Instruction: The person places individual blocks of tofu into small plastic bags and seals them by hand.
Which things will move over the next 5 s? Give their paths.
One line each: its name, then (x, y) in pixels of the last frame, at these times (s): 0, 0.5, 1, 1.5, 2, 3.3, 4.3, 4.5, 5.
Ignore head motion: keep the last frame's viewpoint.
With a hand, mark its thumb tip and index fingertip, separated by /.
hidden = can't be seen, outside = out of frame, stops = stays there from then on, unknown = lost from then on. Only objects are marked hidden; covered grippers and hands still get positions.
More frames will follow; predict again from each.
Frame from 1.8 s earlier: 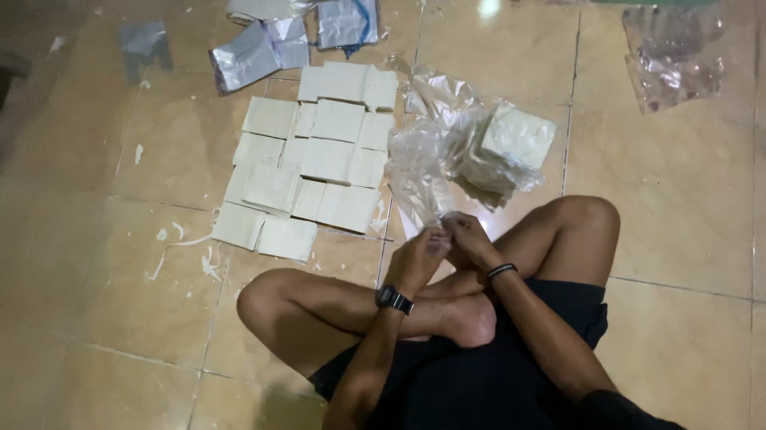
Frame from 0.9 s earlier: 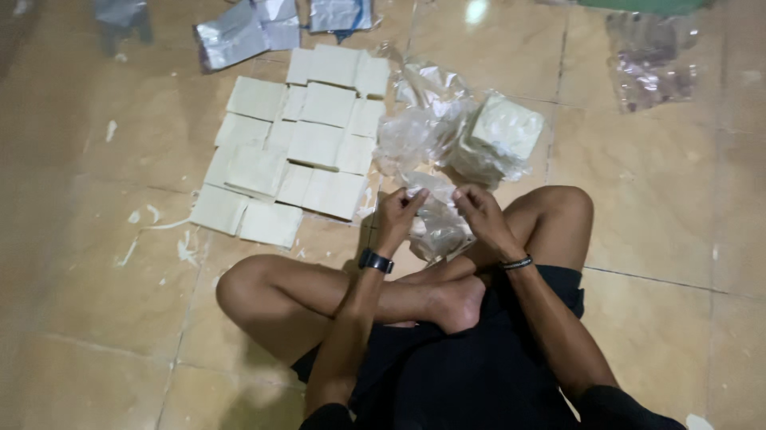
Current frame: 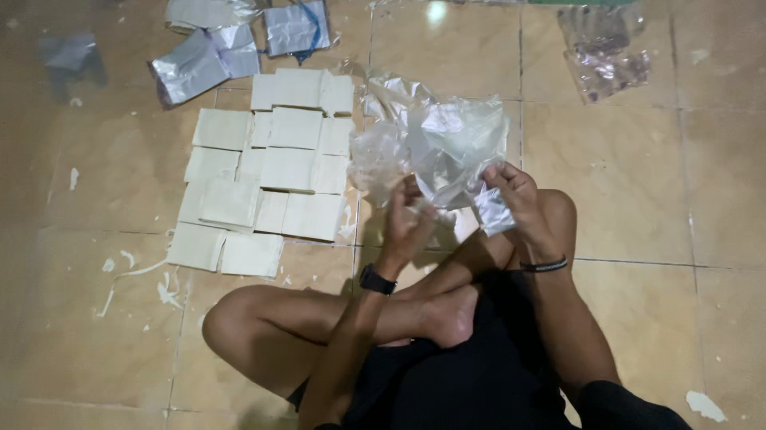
small clear plastic bag: (461, 155) (479, 160) (447, 194) (431, 221) (438, 235) (414, 232) (419, 269) (436, 254) (443, 266)
left hand: (438, 215)/(416, 187) (430, 216)/(406, 185) (426, 212)/(430, 222) (407, 213)/(422, 228) (420, 224)/(416, 215) (399, 224)/(404, 227) (433, 266)/(427, 241) (401, 255)/(398, 258) (415, 277)/(430, 273)
right hand: (488, 176)/(486, 183) (476, 202)/(498, 213) (456, 205)/(460, 214) (440, 226)/(444, 219) (454, 212)/(452, 224) (418, 238)/(415, 208) (429, 263)/(439, 257) (470, 204)/(467, 226) (479, 199)/(484, 225)

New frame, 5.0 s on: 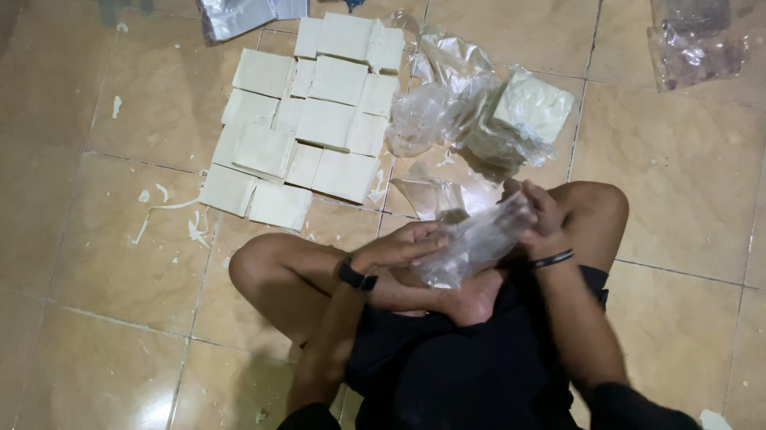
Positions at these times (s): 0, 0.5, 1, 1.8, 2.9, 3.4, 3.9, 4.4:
small clear plastic bag: (476, 241) (436, 196) (416, 187) (440, 190) stops
left hand: (445, 249)/(460, 247) (431, 226)/(416, 229) (394, 189)/(386, 187) (315, 133)/(322, 145) (320, 137)/(322, 146) (318, 141)/(320, 149) (318, 143)/(322, 151) (321, 141)/(327, 150)
right hand: (525, 178)/(525, 206) (455, 201)/(463, 194) (430, 220)/(431, 218) (327, 121)/(337, 130) (350, 127)/(363, 136) (340, 158)/(338, 128) (316, 113)/(343, 128) (317, 119)/(345, 129)

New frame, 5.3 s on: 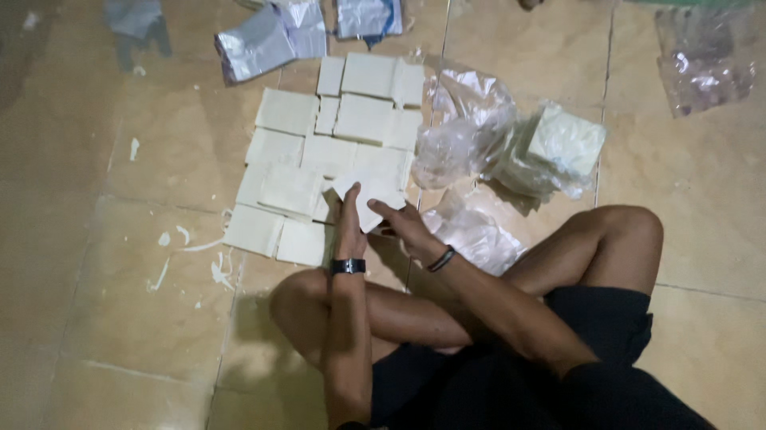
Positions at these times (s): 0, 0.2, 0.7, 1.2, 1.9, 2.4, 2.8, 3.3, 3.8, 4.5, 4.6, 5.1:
small clear plastic bag: (474, 235) (474, 235) (474, 235) (466, 240) (477, 235) (473, 231) (490, 216) (473, 221) (486, 227) (472, 231) (462, 244) (483, 290)
white square tofu block: (367, 201) (377, 209) (435, 248) (533, 280) (502, 274) (499, 266) (508, 238) (492, 238) (502, 226) (481, 242) (468, 250) (493, 274)
left hand: (360, 190)/(353, 194) (371, 203)/(358, 193) (436, 235)/(414, 249) (460, 274)/(445, 256) (470, 269)/(474, 257) (491, 263)/(499, 257) (471, 265)/(479, 256) (456, 261)/(434, 236) (477, 268)/(449, 243) (554, 270)/(530, 235) (539, 246)/(515, 226) (507, 261)/(480, 255)
right hand: (373, 206)/(384, 209) (431, 191)/(406, 216) (424, 233)/(425, 230) (529, 273)/(520, 279) (502, 267)/(490, 273) (495, 255)/(492, 238) (512, 233)/(520, 217) (500, 238)/(506, 225) (516, 232)/(530, 222) (535, 247)/(531, 233) (507, 249)/(517, 238) (492, 294)/(489, 255)

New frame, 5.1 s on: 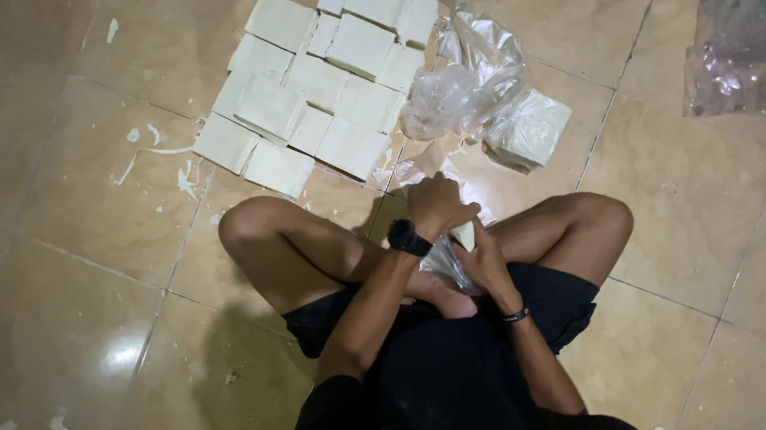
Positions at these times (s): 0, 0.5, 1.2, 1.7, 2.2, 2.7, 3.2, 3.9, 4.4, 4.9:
small clear plastic bag: (448, 245) (457, 215) (495, 210) (483, 208) (507, 231) (497, 224) (465, 175) (451, 173) (446, 171) (460, 175)
white square tofu block: (461, 232) (457, 219) (482, 202) (479, 202) (495, 224) (484, 218) (456, 168) (449, 164) (447, 157) (458, 167)
left hand: (477, 219)/(454, 210) (549, 244)/(558, 207) (524, 264)/(499, 236) (481, 250)/(475, 258) (466, 202)/(452, 189) (487, 218)/(456, 195) (474, 208)/(441, 202) (432, 178)/(404, 173) (415, 233)/(411, 220) (451, 229)/(443, 228)
right hand: (455, 250)/(462, 212) (461, 238)/(465, 209) (488, 226)/(485, 220) (492, 213)/(497, 196) (534, 211)/(509, 200) (515, 224)/(491, 206) (470, 188)/(487, 171) (473, 161)/(452, 152) (487, 155)/(457, 162) (479, 206)/(515, 197)

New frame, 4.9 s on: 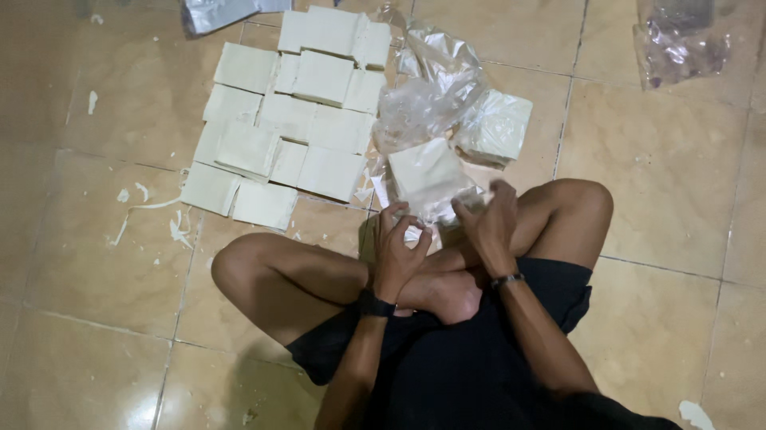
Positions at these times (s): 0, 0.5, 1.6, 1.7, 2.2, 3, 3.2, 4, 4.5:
small clear plastic bag: (431, 182) (435, 187) (433, 177) (433, 174) (430, 173) (436, 174) (435, 173) (430, 163) (428, 165)
left hand: (428, 235)/(421, 236) (438, 174)/(445, 164) (421, 162)/(428, 151) (419, 157)/(430, 147) (434, 160)/(429, 154) (440, 164)/(444, 162) (435, 161)/(444, 159) (441, 171)/(441, 173) (428, 175)/(427, 180)
right hand: (457, 208)/(490, 194) (474, 207)/(479, 212) (443, 160)/(437, 140) (440, 157)/(431, 138) (431, 161)/(430, 157) (437, 153)/(437, 154) (443, 160)/(441, 162) (435, 174)/(432, 161) (435, 171)/(433, 175)

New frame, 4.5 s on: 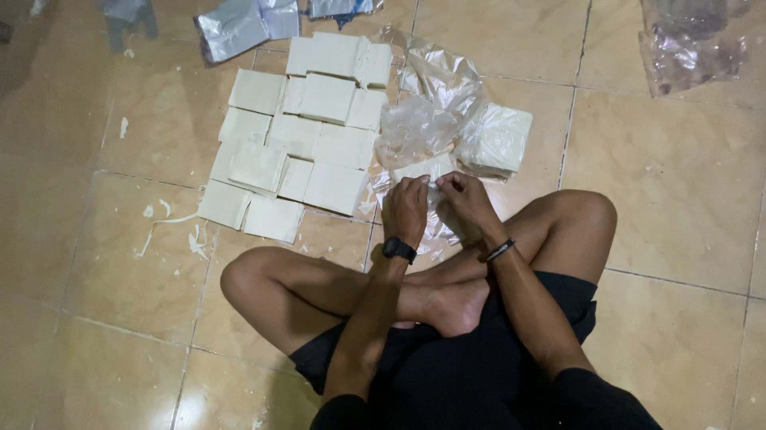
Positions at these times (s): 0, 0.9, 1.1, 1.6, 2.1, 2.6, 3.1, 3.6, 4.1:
left hand: (428, 187)/(428, 191) (432, 189)/(434, 198) (428, 198)/(427, 189) (434, 199)/(437, 197) (429, 194)/(433, 192) (431, 193)/(436, 194) (427, 192)/(427, 201) (433, 203)/(437, 201) (435, 221)/(428, 209)
right hand: (436, 183)/(434, 187) (449, 190)/(451, 192) (434, 194)/(435, 196) (428, 183)/(429, 173) (435, 183)/(435, 187) (443, 176)/(442, 179) (437, 195)/(435, 197) (439, 203)/(437, 204) (433, 204)/(434, 209)

